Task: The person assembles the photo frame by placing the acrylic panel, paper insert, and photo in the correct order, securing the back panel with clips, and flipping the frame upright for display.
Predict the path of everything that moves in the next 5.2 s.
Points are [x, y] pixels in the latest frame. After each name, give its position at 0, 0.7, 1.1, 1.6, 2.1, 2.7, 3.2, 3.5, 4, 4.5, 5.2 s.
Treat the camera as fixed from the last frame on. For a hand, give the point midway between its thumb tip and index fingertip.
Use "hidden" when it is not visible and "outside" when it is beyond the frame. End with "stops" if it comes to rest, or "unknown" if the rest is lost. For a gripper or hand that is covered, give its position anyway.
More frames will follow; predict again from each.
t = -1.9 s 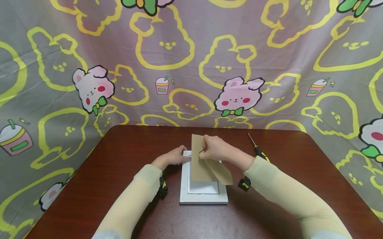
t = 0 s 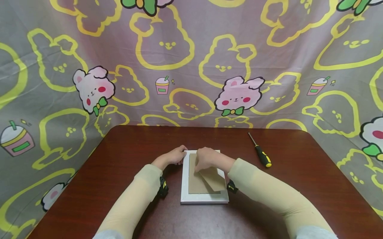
right hand: [198, 167] [198, 168] [197, 167] [197, 167] [198, 167] [197, 167] [199, 167] [199, 167] [201, 172] [205, 177] [205, 175]

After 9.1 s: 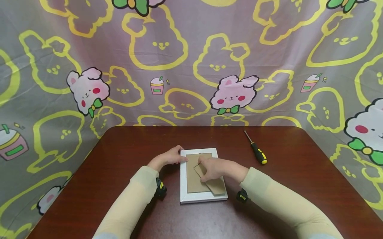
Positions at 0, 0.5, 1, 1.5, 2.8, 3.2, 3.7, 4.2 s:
left hand: [186, 156] [185, 164] [188, 173] stops

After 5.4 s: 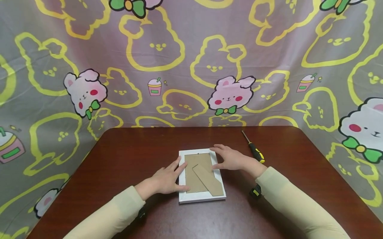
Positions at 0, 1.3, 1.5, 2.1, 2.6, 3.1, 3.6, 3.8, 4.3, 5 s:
black and yellow screwdriver: [253, 147] [253, 147] [253, 147] [253, 147] [253, 147] [253, 147] [245, 146] [245, 146] [244, 145] [242, 144]
left hand: [188, 175] [183, 156] [185, 157] stops
right hand: [211, 159] [210, 165] [210, 164] [210, 162] [235, 147] [256, 151] [256, 155] stops

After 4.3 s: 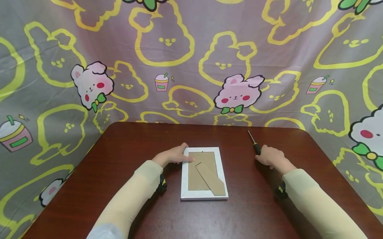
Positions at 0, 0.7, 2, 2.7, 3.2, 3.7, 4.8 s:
black and yellow screwdriver: [258, 147] [256, 146] [259, 132] [238, 147] [234, 166] [234, 168] [234, 169]
right hand: [261, 156] [260, 155] [257, 131] [240, 156] [237, 173] [234, 175] [233, 175]

